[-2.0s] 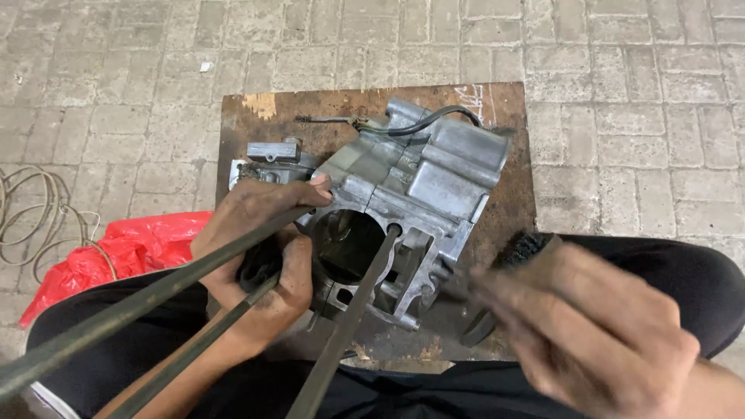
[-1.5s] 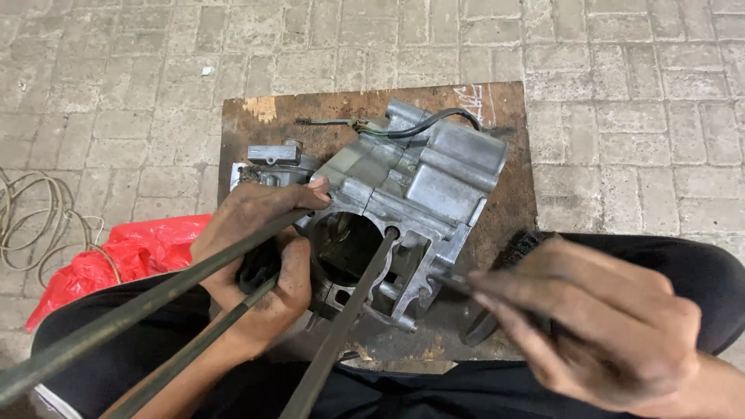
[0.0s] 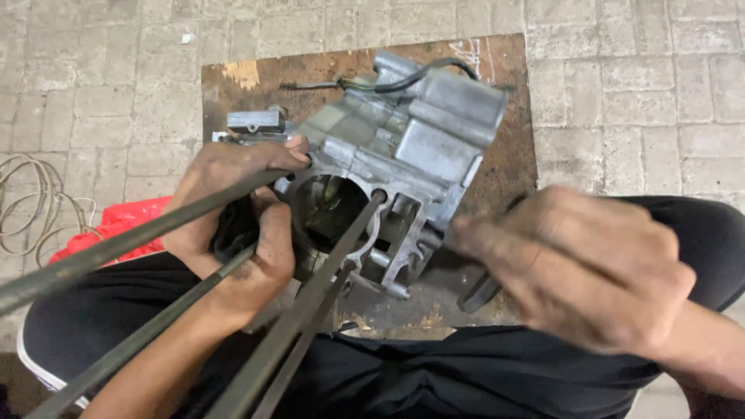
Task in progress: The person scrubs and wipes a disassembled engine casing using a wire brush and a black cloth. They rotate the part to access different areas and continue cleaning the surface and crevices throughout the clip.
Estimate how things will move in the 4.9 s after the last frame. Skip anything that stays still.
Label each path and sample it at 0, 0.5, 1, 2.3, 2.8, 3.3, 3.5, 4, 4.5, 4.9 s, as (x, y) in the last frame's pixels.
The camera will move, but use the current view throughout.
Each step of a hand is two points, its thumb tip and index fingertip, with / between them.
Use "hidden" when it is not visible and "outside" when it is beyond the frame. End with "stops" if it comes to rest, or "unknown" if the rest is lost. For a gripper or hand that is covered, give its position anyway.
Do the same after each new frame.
grey metal engine casing with long studs: (378, 177) (375, 180) (371, 182) (394, 189) (402, 197) (405, 197) (403, 194) (392, 193) (376, 180) (372, 175)
black-handled scraper blade: (456, 236) (467, 208) (591, 152) (519, 227) (511, 252) (514, 252) (502, 253) (548, 187) (550, 183) (474, 193)
black cloth: (235, 228) (235, 230) (230, 220) (266, 248) (274, 255) (275, 258) (274, 256) (261, 239) (242, 227) (235, 215)
left hand: (272, 199)/(285, 172) (269, 202)/(290, 167) (270, 193)/(283, 165) (309, 201)/(322, 190) (328, 207)/(332, 187) (324, 216)/(337, 200) (322, 217)/(336, 197) (294, 206)/(315, 185) (277, 195)/(291, 176) (271, 189)/(282, 166)
right hand: (473, 238)/(468, 233) (489, 207)/(484, 210) (580, 150)/(600, 143) (520, 229)/(521, 226) (515, 257)/(515, 242) (521, 256)/(519, 245) (513, 263)/(510, 252) (519, 197)/(526, 186) (526, 177)/(528, 175) (510, 206)/(489, 196)

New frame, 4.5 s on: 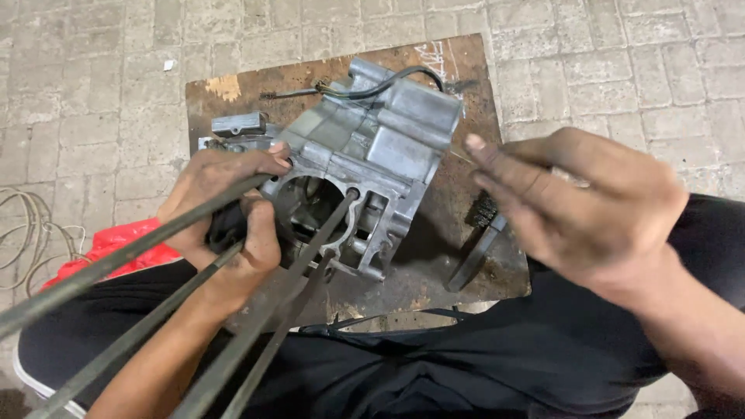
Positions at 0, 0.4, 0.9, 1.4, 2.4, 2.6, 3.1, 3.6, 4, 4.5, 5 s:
grey metal engine casing with long studs: (355, 175) (351, 172) (350, 171) (356, 174) (358, 185) (360, 173) (359, 149) (312, 157) (320, 149) (328, 140) (328, 135)
black-handled scraper blade: (512, 166) (446, 182) (521, 103) (479, 194) (491, 168) (511, 155) (535, 100) (505, 136) (484, 129) (448, 133) (448, 134)
black cloth: (228, 226) (221, 216) (220, 213) (213, 219) (196, 201) (188, 178) (210, 116) (184, 116) (188, 111) (182, 133) (209, 178)
left hand: (261, 195)/(273, 174) (255, 190)/(264, 167) (257, 185)/(257, 166) (249, 197)/(255, 171) (228, 178)/(231, 146) (241, 152)/(210, 111) (244, 105)/(229, 76) (221, 94)/(210, 56) (236, 99)/(208, 32) (242, 90)/(210, 26) (323, 229)/(196, 81)
right hand: (492, 163)/(492, 161) (480, 192)/(460, 184) (524, 113)/(549, 93) (487, 209)/(432, 172) (508, 182)/(492, 129) (525, 170)/(487, 132) (539, 90)/(549, 87) (475, 105)/(483, 113) (445, 114)/(472, 75) (411, 145)/(433, 70) (408, 152)/(437, 85)

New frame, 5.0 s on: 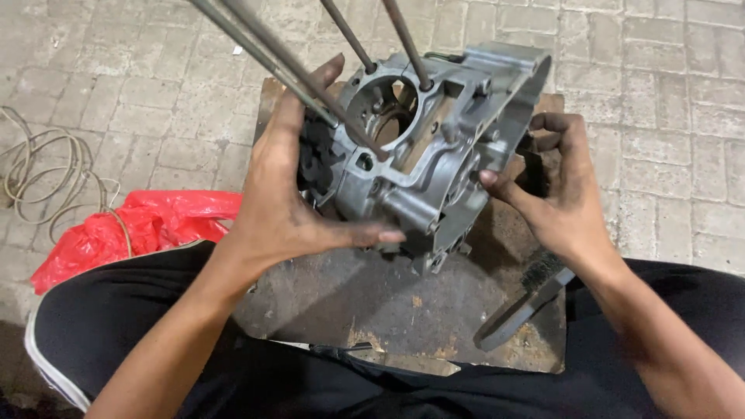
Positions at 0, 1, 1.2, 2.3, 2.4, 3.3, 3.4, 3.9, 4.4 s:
black-handled scraper blade: (530, 172) (541, 173) (541, 176) (539, 181) (538, 182) (537, 181) (538, 182) (536, 181) (537, 188)
black cloth: (314, 157) (308, 124) (309, 125) (309, 126) (308, 127) (297, 123) (293, 126) (304, 141) (303, 146)
left hand: (400, 232)/(334, 66) (383, 193)/(282, 55) (381, 185)/(286, 61) (376, 198)/(296, 61) (376, 196)/(290, 66) (321, 128)/(289, 53) (310, 126)/(289, 45) (363, 178)/(293, 54) (351, 153)/(293, 56)
right hand: (485, 180)/(530, 124) (501, 168)/(536, 126) (499, 168)/(539, 131) (491, 172)/(534, 134) (491, 174)/(534, 135) (487, 176)/(534, 133) (487, 177)/(535, 134) (485, 175)/(533, 135) (486, 179)/(538, 139)

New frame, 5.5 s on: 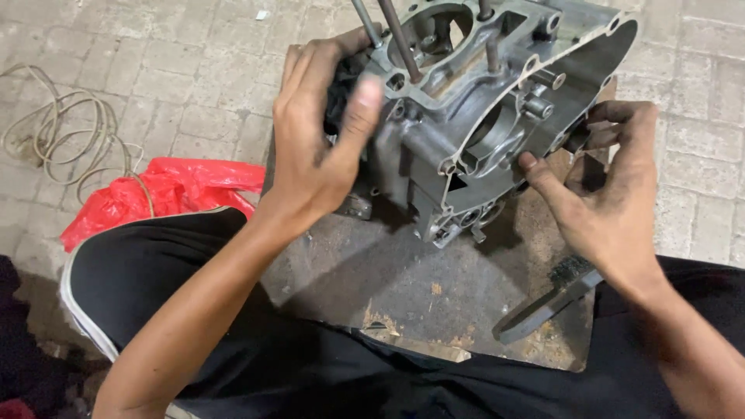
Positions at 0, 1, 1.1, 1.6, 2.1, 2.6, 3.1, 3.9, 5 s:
grey metal engine casing with long studs: (477, 111) (445, 168) (445, 180) (460, 196) (533, 193) (508, 190) (524, 181) (532, 165) (524, 168)
black-handled scraper blade: (590, 171) hidden hidden hidden hidden hidden hidden (590, 302) (569, 271)
black cloth: (341, 95) (340, 227) (349, 258) (394, 298) (417, 267) (424, 259) (431, 250) (462, 156) (454, 154)
left hand: (378, 89)/(371, 39) (348, 145)/(366, 163) (368, 143)/(359, 149) (354, 229)/(392, 206) (451, 259)/(443, 244) (433, 250)/(425, 246) (471, 240)/(432, 262) (493, 248)/(486, 219) (482, 251)/(483, 218)
right hand: (530, 158)/(592, 117) (519, 160)/(572, 92) (499, 167)/(521, 126) (506, 162)/(503, 115) (540, 168)/(549, 83) (508, 173)/(515, 97) unknown

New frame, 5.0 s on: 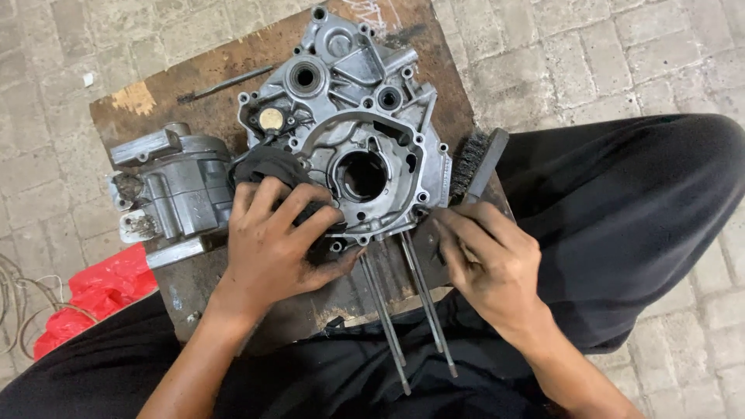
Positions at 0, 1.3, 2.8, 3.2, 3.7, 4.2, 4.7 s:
black-handled scraper blade: (440, 219) (437, 228) (443, 248) stops
right hand: (444, 230)/(439, 214) (433, 230)/(433, 213) (438, 249)/(433, 224) stops

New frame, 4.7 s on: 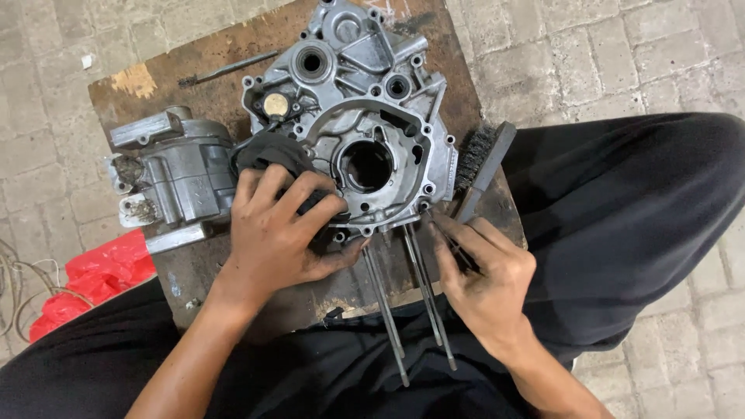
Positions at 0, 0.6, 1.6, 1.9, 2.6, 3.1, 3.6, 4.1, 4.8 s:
black-handled scraper blade: (449, 237) (454, 227) hidden hidden (454, 188) (456, 213) (453, 215) stops
right hand: (442, 240)/(439, 217) (451, 231)/(442, 208) (466, 221)/(437, 199) (468, 229)/(440, 209) (472, 192)/(455, 179) (453, 221)/(458, 214) (455, 227)/(460, 220) (460, 231)/(457, 223) (456, 229)/(464, 224)

